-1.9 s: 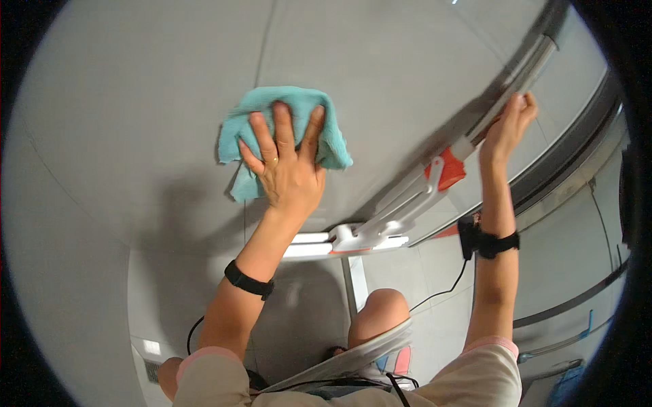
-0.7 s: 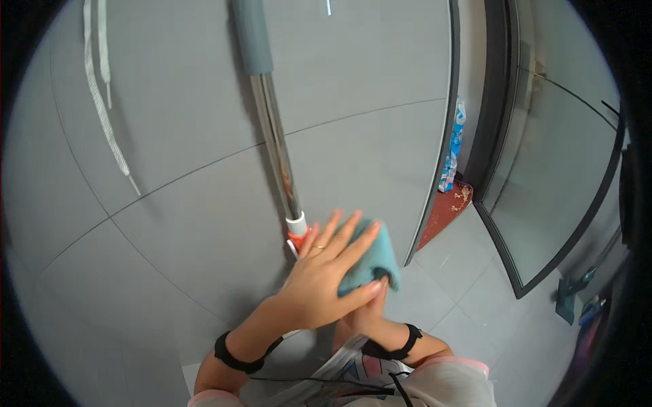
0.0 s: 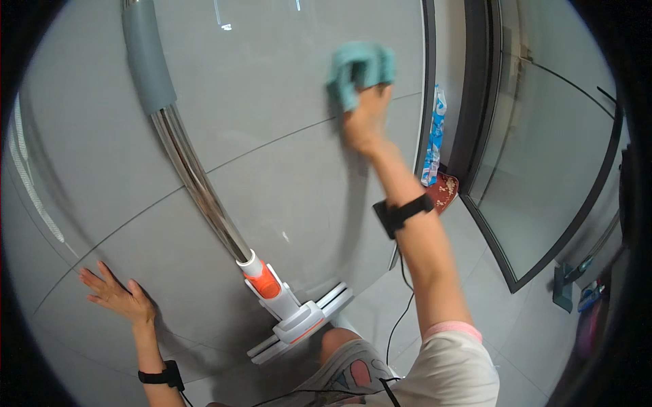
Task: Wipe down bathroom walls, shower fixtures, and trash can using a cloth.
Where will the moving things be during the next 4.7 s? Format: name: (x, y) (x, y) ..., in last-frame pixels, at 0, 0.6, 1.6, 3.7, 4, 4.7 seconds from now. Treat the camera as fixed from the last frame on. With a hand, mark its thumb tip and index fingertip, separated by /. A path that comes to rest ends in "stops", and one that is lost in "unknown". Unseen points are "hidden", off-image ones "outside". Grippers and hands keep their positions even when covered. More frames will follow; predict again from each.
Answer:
turquoise cleaning cloth: (362, 69) (282, 177) (343, 170) (381, 270) (397, 232) (367, 275)
white and orange sponge mop: (264, 281) (264, 281) (264, 281) (264, 281) (264, 281) (216, 303)
right hand: (335, 94)/(341, 66) (275, 199)/(272, 169) (317, 193)/(326, 168) (387, 256)/(376, 256) (381, 235)/(395, 229) (363, 272)/(360, 271)

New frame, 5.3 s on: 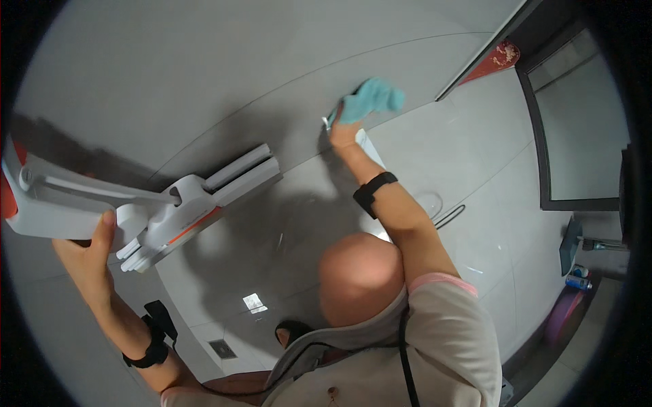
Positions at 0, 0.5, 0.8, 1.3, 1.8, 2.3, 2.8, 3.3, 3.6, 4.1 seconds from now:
turquoise cleaning cloth: (369, 100) (321, 142) (365, 113) (497, 27) (66, 29) (144, 168) (141, 84) hidden (29, 133) hidden
left hand: (104, 208)/(83, 196) (121, 185)/(96, 173) (134, 179)/(103, 163) (104, 173)/(98, 125) (46, 227)/(46, 209) (30, 241)/(32, 226) (29, 254)/(30, 238) (23, 250)/(21, 235) (24, 253)/(22, 236) (28, 257)/(25, 243)
right hand: (336, 102)/(349, 88) (318, 132)/(285, 139) (379, 95)/(357, 94) (531, 30)/(507, 7) (84, 95)/(91, 57) (156, 197)/(139, 177) (98, 124)/(154, 63) unknown

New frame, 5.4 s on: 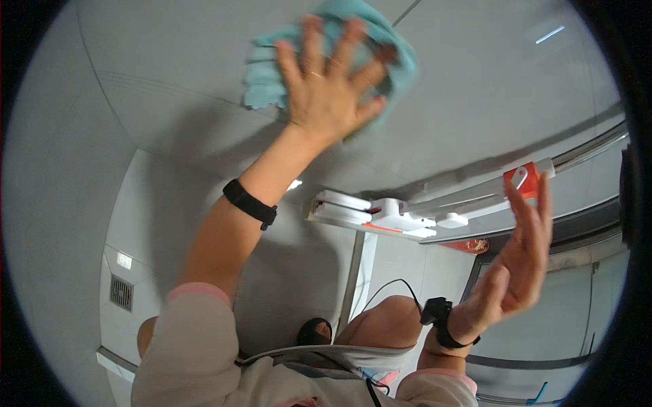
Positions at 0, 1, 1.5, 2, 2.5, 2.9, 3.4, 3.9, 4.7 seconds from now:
turquoise cleaning cloth: (331, 61) (285, 182) (242, 127) (207, 161) (188, 80) (184, 135) (184, 134) (178, 132) (180, 129)
left hand: (381, 99)/(384, 52) (301, 202)/(299, 189) (241, 115)/(218, 122) (213, 163)/(207, 156) (200, 60)/(166, 60) (179, 124)/(175, 131) (184, 124)/(180, 124) stops
right hand: (498, 266)/(529, 196) (477, 241)/(485, 197) (454, 234)/(454, 188) (423, 226)/(420, 189) (418, 211)/(415, 176) (402, 208)/(403, 173) (396, 217)/(404, 180) (386, 204)/(397, 166) (392, 208)/(406, 173)

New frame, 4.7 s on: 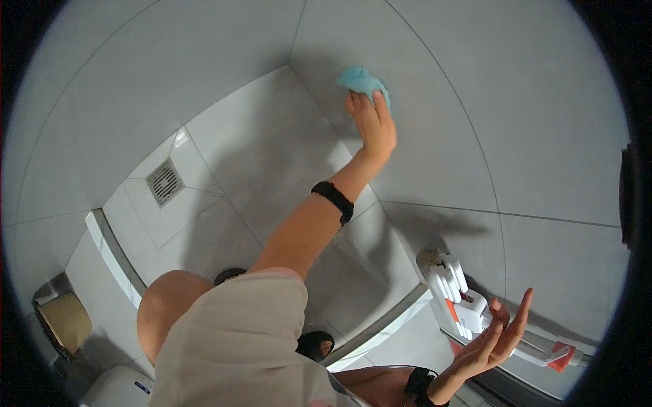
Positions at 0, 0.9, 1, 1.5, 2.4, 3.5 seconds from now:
turquoise cleaning cloth: (364, 84) outside outside (203, 32) hidden outside
left hand: (376, 88)/(364, 84) outside outside (190, 47)/(208, 20) unknown
right hand: (505, 322)/(527, 299) (490, 304)/(512, 279) (489, 300)/(512, 277) (479, 319)/(503, 292) (468, 299)/(484, 268) (446, 282)/(468, 256)

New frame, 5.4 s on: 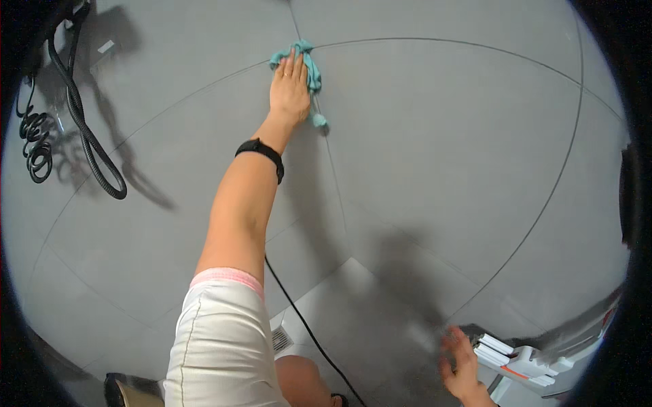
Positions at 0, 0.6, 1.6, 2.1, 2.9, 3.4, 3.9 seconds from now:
turquoise cleaning cloth: (302, 67) (289, 50) (592, 192) (557, 195) (613, 145) hidden (589, 271)
left hand: (305, 83)/(303, 60) (292, 62)/(292, 40) (593, 239)/(613, 209) (588, 247)/(590, 211) (463, 219)/(469, 200) (447, 204)/(448, 190) (442, 205)/(415, 190)
right hand: (447, 361)/(446, 341) (436, 359)/(438, 337) (483, 343)/(492, 322) (528, 340)/(554, 302) unknown

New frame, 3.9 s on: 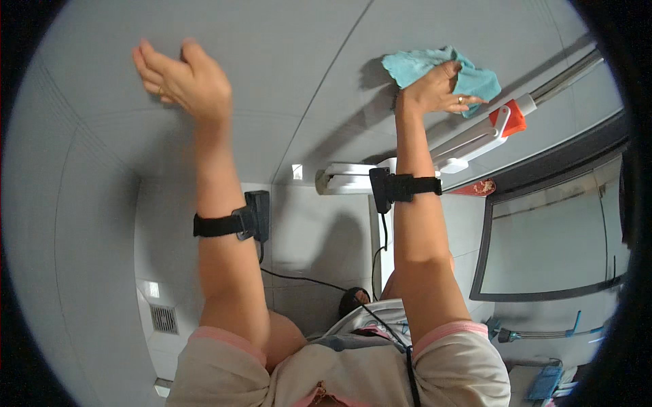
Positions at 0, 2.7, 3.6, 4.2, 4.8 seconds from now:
turquoise cleaning cloth: (443, 73) hidden (293, 143) (498, 33) hidden
right hand: (453, 60)/(463, 63) (357, 170)/(356, 174) (299, 133)/(273, 133) (481, 61)/(491, 39) unknown

